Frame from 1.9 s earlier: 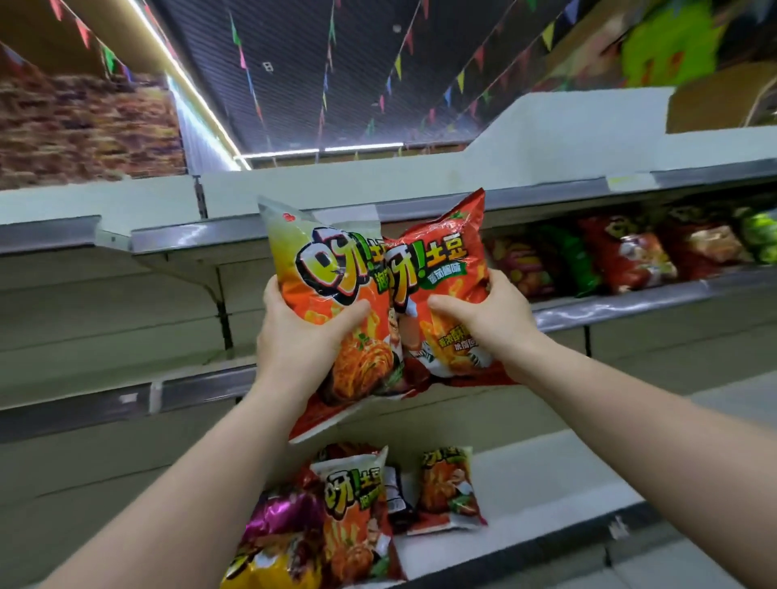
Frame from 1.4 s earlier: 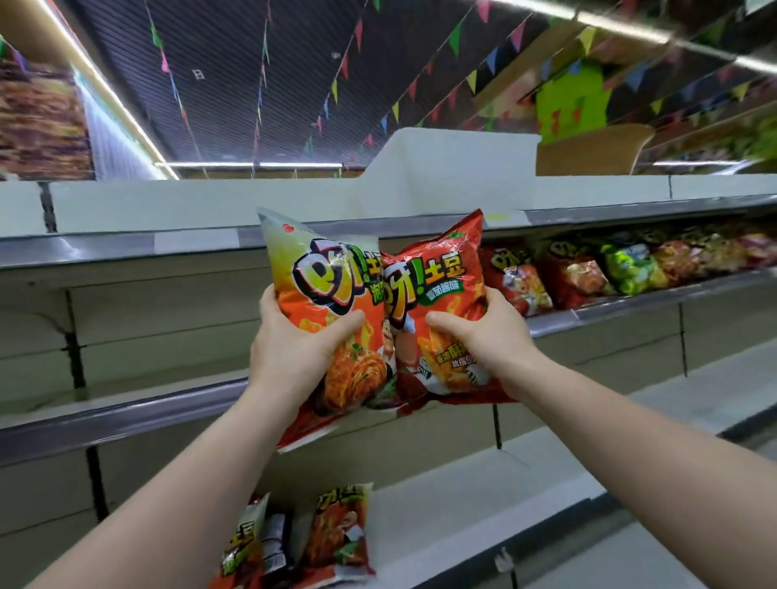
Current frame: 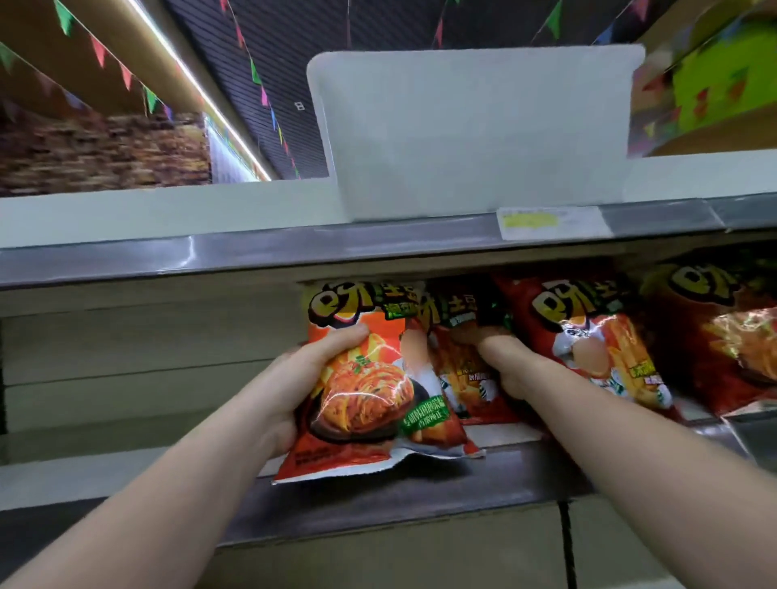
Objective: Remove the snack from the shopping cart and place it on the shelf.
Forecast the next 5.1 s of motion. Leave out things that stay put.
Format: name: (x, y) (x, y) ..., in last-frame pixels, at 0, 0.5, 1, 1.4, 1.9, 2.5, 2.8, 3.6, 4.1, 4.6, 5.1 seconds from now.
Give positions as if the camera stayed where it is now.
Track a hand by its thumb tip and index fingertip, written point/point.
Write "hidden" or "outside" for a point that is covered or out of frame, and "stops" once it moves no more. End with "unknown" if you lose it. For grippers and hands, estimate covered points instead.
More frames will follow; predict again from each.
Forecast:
orange and pale green kimchi snack bag: (368, 376) (447, 364) (462, 363) (467, 361) (488, 346) hidden hidden hidden hidden hidden hidden
left hand: (379, 337)/(380, 355) (442, 334)/(442, 348) (469, 333)/(445, 352) (475, 331)/(419, 335) (312, 352)/(305, 354) outside unknown
right hand: (443, 333)/(448, 337) (477, 329)/(476, 302) (491, 337)/(501, 304) (495, 336)/(505, 305) (398, 365)/(375, 342) outside outside unknown

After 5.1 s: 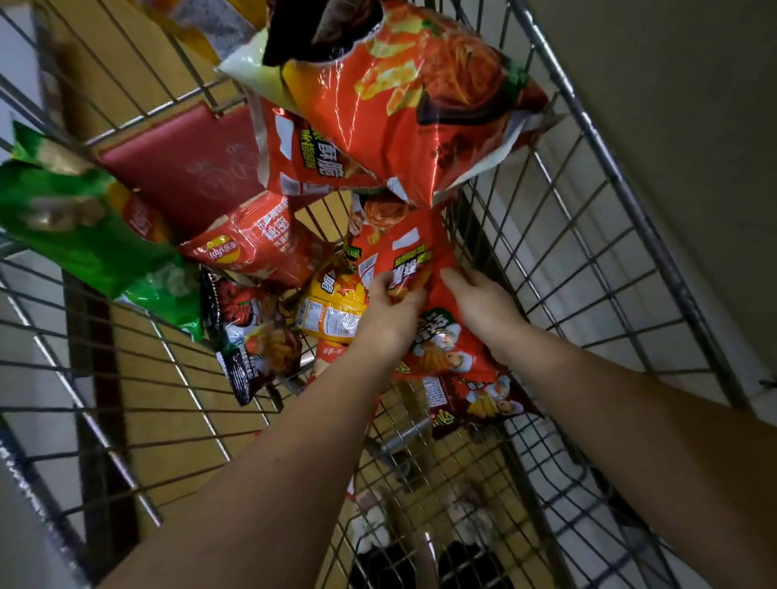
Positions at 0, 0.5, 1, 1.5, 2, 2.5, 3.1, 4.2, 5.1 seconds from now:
red tomato potato-stick bag: (425, 304) (356, 322) (365, 333) (358, 305) (375, 391) (355, 375) (347, 381) (354, 363) (349, 363)
dark brown potato-stick bag: (476, 398) (476, 398) (476, 398) (476, 398) (476, 398) (467, 366) (449, 376) (442, 359) (446, 360)
left hand: (423, 284)/(393, 267) (387, 306)/(320, 306) (361, 321)/(343, 314) (370, 314)/(364, 321) (400, 394)/(376, 290) (386, 352)/(342, 338) (362, 367)/(309, 351) (367, 360)/(310, 325) (371, 364)/(298, 316)
right hand: (437, 261)/(442, 267) (412, 319)/(393, 302) (423, 331)/(417, 312) (383, 323)/(378, 340) (413, 384)/(398, 354) (448, 320)/(462, 294) (417, 384)/(457, 354) (467, 377)/(459, 350) (420, 382)/(458, 336)

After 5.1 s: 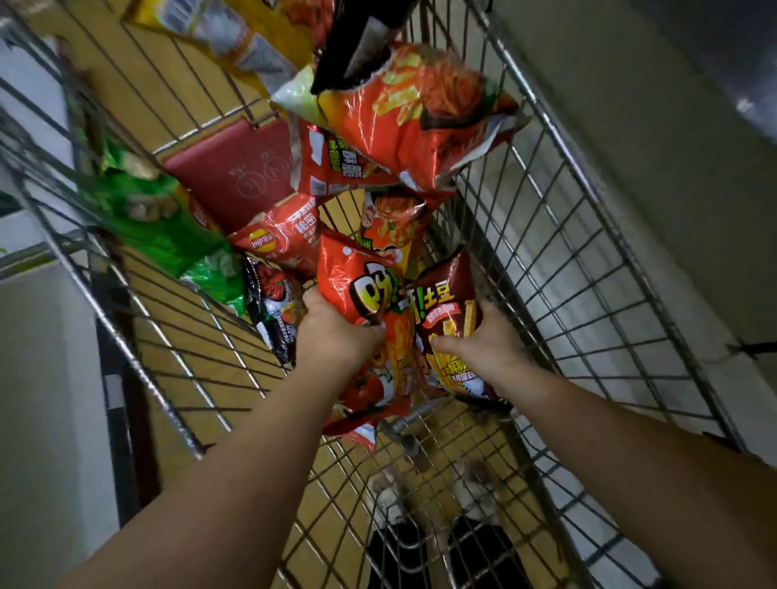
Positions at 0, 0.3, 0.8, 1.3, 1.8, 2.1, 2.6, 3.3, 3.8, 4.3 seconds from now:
red tomato potato-stick bag: (368, 328) (315, 322) outside hidden hidden hidden hidden hidden hidden hidden
dark brown potato-stick bag: (449, 330) (426, 305) (235, 34) hidden hidden hidden hidden hidden hidden hidden
left hand: (388, 322)/(326, 288) (337, 309)/(257, 275) unknown
right hand: (428, 343)/(458, 307) (409, 333)/(447, 267) (85, 22)/outside unknown

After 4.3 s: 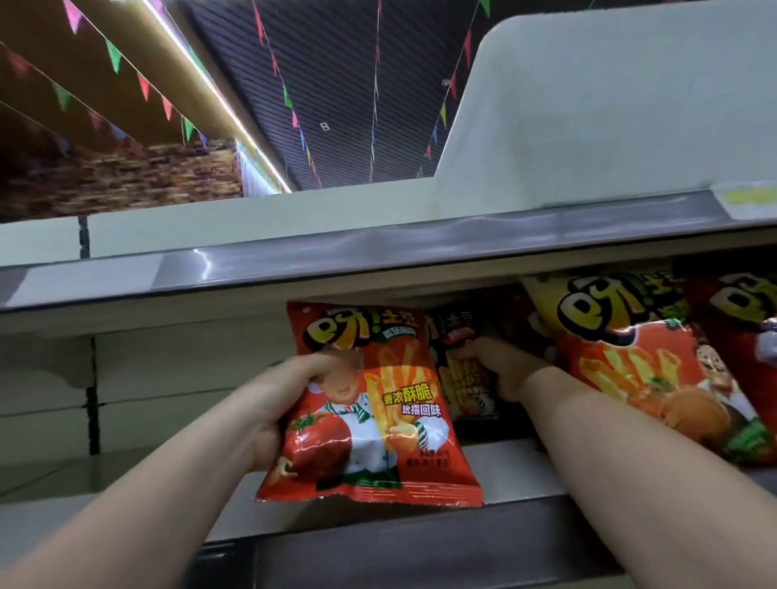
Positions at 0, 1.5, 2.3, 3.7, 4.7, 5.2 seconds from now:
red tomato potato-stick bag: (370, 407) (461, 384) (462, 413) hidden hidden hidden
left hand: (363, 376)/(362, 394) (430, 337)/(382, 338) (16, 495)/(36, 473) unknown
right hand: (443, 359)/(440, 360) (498, 354)/(511, 328) (158, 500)/(179, 429) unknown

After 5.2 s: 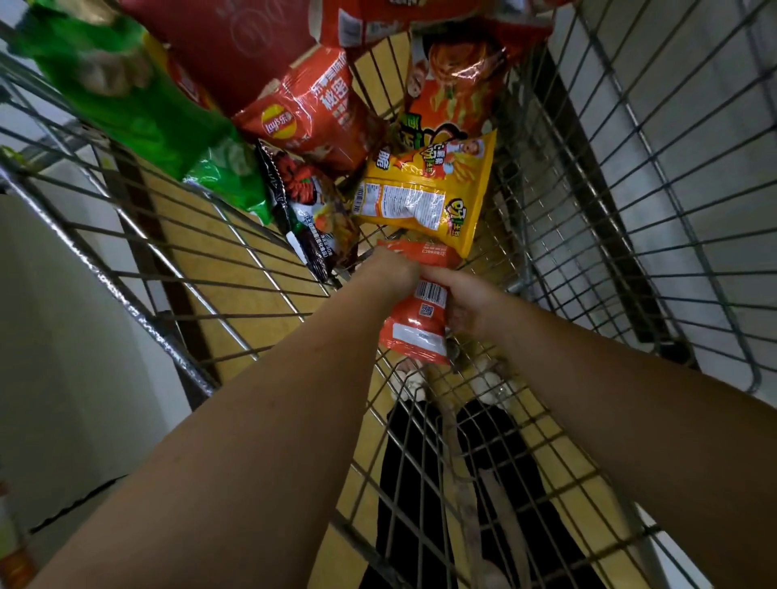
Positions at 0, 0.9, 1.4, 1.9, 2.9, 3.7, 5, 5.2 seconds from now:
red Lay's chip bag: (419, 304) (432, 287) (423, 265) (395, 285) (408, 277) (406, 292) (313, 292) (166, 287)
yellow potato-stick bag: (427, 192) (427, 192) (427, 192) (391, 142) (538, 192) (506, 264) (466, 212) (449, 114)
left hand: (421, 260)/(401, 257) (465, 286)/(434, 276) (451, 251)/(424, 247) (428, 278)/(395, 261) (446, 279)/(411, 253) (435, 257)/(392, 267) (346, 212)/(303, 225) (234, 123)/(199, 160)
right hand: (411, 271)/(416, 285) (485, 241)/(480, 213) (467, 240)/(460, 223) (420, 110)/(448, 117) (552, 175)/(548, 173) (523, 258)/(538, 218) (438, 204)/(455, 168) (422, 119)/(456, 53)

